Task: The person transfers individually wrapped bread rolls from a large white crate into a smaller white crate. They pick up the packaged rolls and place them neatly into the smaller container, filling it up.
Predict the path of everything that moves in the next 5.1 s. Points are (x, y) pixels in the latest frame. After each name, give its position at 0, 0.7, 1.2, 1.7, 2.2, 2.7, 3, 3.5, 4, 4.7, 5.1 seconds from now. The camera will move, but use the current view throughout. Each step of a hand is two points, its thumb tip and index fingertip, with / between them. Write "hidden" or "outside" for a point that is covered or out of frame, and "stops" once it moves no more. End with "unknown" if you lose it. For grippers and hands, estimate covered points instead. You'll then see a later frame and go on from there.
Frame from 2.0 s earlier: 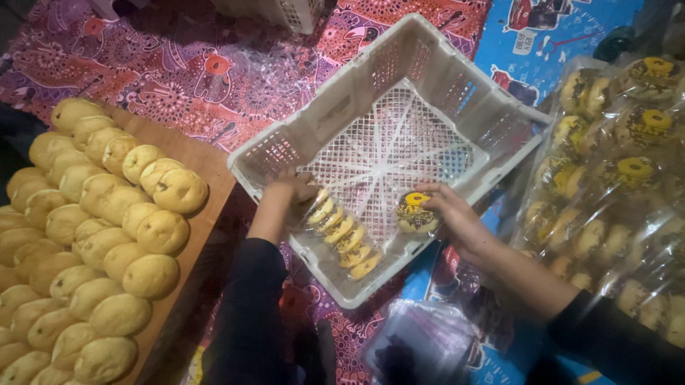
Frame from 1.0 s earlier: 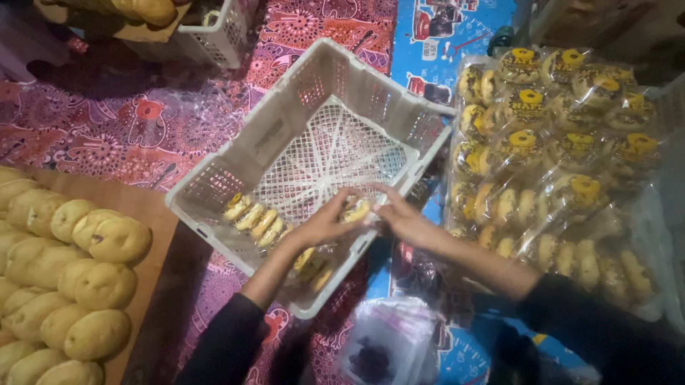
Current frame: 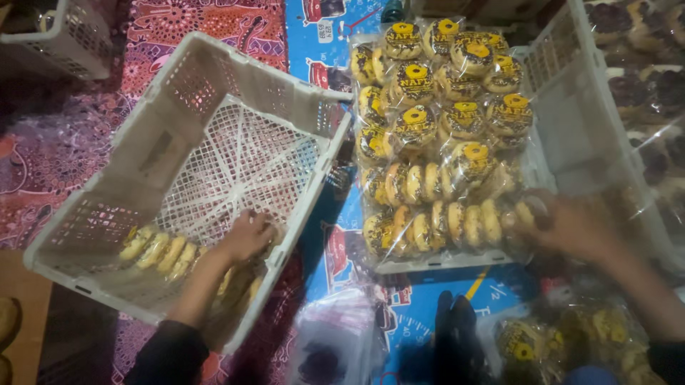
bunch of wrapped rolls: (398, 231) (398, 231) (398, 231) (398, 231) (415, 228) (433, 247) (443, 253) (441, 254) (448, 250) (273, 180) (214, 222)
bunch of wrapped rolls: (495, 221) (495, 221) (495, 221) (495, 221) (489, 220) (494, 219) (495, 223) (494, 225) (494, 222) (367, 197) (259, 175)
left hand: (278, 232)/(270, 215) (272, 241)/(283, 213) (283, 205)/(272, 180) (363, 237)/(384, 205) (401, 234)/(447, 237) (440, 233)/(477, 232) (409, 254)/(473, 234) (403, 260)/(475, 236) (444, 249)/(472, 249) (293, 221)/(288, 151) (250, 225)/(233, 204)
right hand: (514, 230)/(524, 196) (514, 230)/(521, 201) (528, 213)/(529, 189) (494, 227)/(525, 194) (471, 229)/(527, 183) (477, 230)/(528, 188) (485, 231)/(520, 218) (487, 244)/(515, 200) (482, 238)/(506, 205) unknown

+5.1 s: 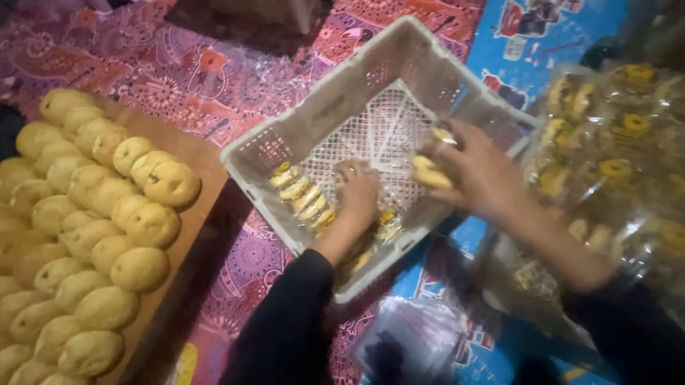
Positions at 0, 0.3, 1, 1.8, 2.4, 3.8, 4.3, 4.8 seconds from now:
bunch of wrapped rolls: (359, 182) (363, 198) (368, 202) (379, 217) hidden (380, 223) stops
bunch of wrapped rolls: (437, 160) (340, 136) (328, 161) stops
left hand: (373, 197)/(367, 172) (380, 197)/(366, 173) (340, 161)/(336, 136) (382, 219)/(383, 187) (381, 243)/(398, 229) (369, 209)/(366, 193) (389, 233)/(393, 228) (368, 189)/(365, 181)
right hand: (431, 197)/(421, 149) (340, 175)/(328, 155) (379, 197)/(392, 187) (418, 196)/(418, 191) (419, 208)/(415, 203) (381, 209)/(384, 191) (389, 208)/(388, 200) (393, 204)/(393, 199)

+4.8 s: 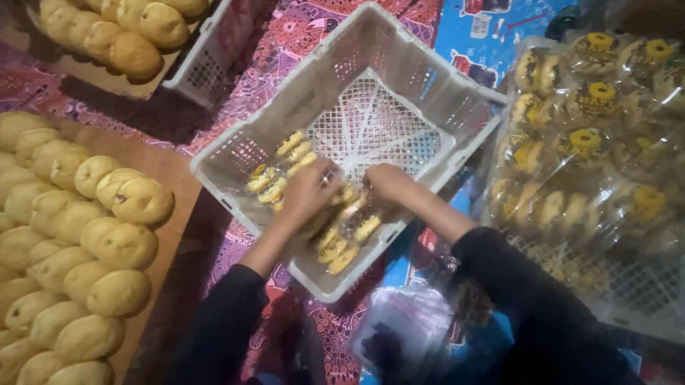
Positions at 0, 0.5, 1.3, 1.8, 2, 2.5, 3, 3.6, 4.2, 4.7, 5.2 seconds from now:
wrapped sprinkle roll: (640, 203) (640, 203) (640, 203) (634, 197) (632, 195) (626, 200) (422, 141) (394, 183) (392, 177) (390, 172) (390, 172)
wrapped sprinkle roll: (581, 148) (581, 148) (581, 148) (581, 148) (581, 148) (581, 148) (581, 148) (581, 148) (578, 143) (576, 139) (486, 144)
left hand: (341, 183)/(337, 176) (323, 174)/(314, 148) (290, 167)/(287, 162) (319, 151)/(300, 123) (333, 142)/(317, 119) (363, 155)/(355, 140) (397, 196)/(409, 184) (373, 164)/(378, 149) (407, 184)/(419, 164) (393, 155)/(404, 137) (367, 134)/(379, 135)
right hand: (370, 195)/(370, 191) (373, 213)/(374, 204) (363, 218)/(356, 205) (590, 178)/(611, 179) (608, 199)/(662, 177) (604, 207)/(664, 171) (417, 140)/(435, 115) (389, 171)/(393, 169) (508, 153)/(512, 134) (578, 174)/(553, 142) (484, 177)/(491, 139)

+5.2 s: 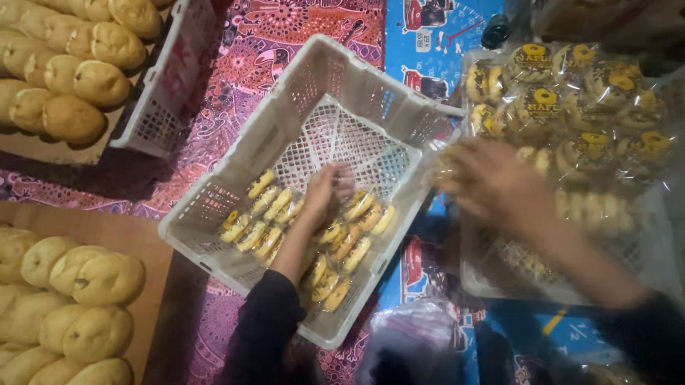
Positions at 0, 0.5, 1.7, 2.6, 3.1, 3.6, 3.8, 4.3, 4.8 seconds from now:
wrapped sprinkle roll: (449, 166) (356, 201) hidden (342, 193) (342, 193) (342, 193) (342, 193) (342, 193) hidden
wrapped sprinkle roll: (648, 151) (648, 151) (648, 151) (648, 151) (639, 148) (634, 153) (651, 158) (589, 152) (409, 155)
left hand: (333, 167)/(346, 165) (342, 178)/(344, 169) (340, 187)/(342, 165) (314, 170)/(308, 171) (322, 174)/(310, 167) (324, 173)/(307, 168) (326, 177)/(308, 172) (311, 155)/(300, 154) (376, 160)/(366, 134)
right hand: (455, 197)/(454, 162) (362, 224)/(359, 211) (584, 159)/(597, 124) (547, 142)/(558, 122) (642, 149)/(670, 157) (636, 156)/(638, 158) (647, 165)/(656, 158) (572, 158)/(597, 146) (416, 170)/(426, 134)

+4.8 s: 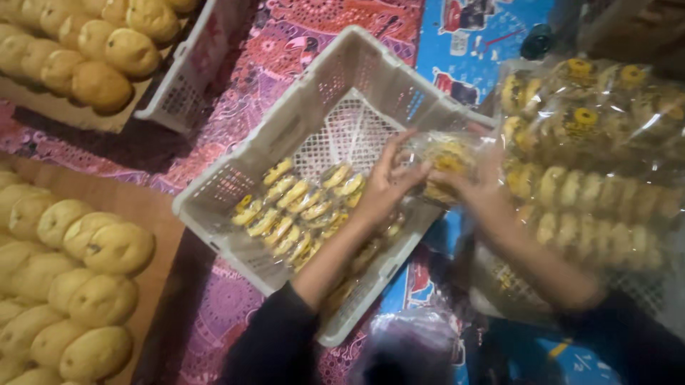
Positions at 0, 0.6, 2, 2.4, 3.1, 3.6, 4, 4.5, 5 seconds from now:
wrapped sprinkle roll: (446, 166) (320, 160) hidden hidden hidden hidden hidden hidden hidden
bunch of wrapped rolls: (551, 230) (551, 230) (551, 230) (546, 218) (561, 243) (429, 135) (393, 180) (407, 176) (407, 176)
bunch of wrapped rolls: (626, 244) (626, 244) (626, 244) (619, 235) (617, 251) (665, 182) (353, 111) (351, 130) (353, 139)
left hand: (410, 165)/(402, 138) (316, 147)/(313, 144) (404, 182)/(408, 167) (515, 233)/(578, 246) (558, 255)/(607, 267) (434, 180)/(435, 128) (409, 191)/(397, 183) (357, 100)/(355, 92) (365, 133)/(360, 113)
right hand: (450, 182)/(466, 146) (329, 150)/(336, 145) (652, 219)/outside (567, 243)/(608, 215) (595, 258)/(625, 236) (621, 226)/(616, 185) (364, 153)/(347, 145) (355, 134)/(354, 150) (380, 169)/(380, 148)

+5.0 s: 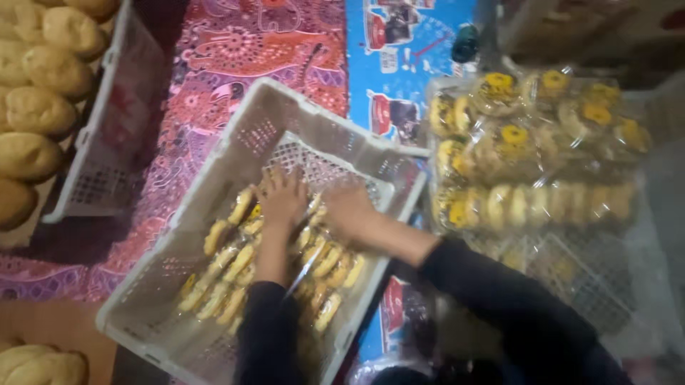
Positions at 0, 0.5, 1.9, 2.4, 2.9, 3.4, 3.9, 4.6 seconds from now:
bunch of wrapped rolls: (476, 207) (465, 198) (515, 239) (374, 182) (381, 189) (391, 200) (391, 200) hidden
bunch of wrapped rolls: (541, 203) (523, 200) (552, 231) (552, 281) (513, 288) (513, 296) (482, 321) (281, 161)
bunch of wrapped rolls: (601, 202) (587, 197) (596, 224) (598, 265) (550, 259) (550, 256) (556, 259) (364, 181)
left hand: (304, 182)/(295, 162) (442, 215)/(494, 210) (504, 284)/(547, 267) (405, 206)/(377, 166) (416, 175)/(365, 167) (549, 325)/(554, 244) (486, 354)/(521, 319) (301, 182)/(261, 149)
right hand: (322, 226)/(318, 203) (525, 207)/(574, 176) (542, 245)/(584, 208) (611, 282)/(605, 252) (546, 285)/(548, 254) (565, 271)/(564, 251) (575, 279)/(575, 258) (395, 202)/(366, 167)

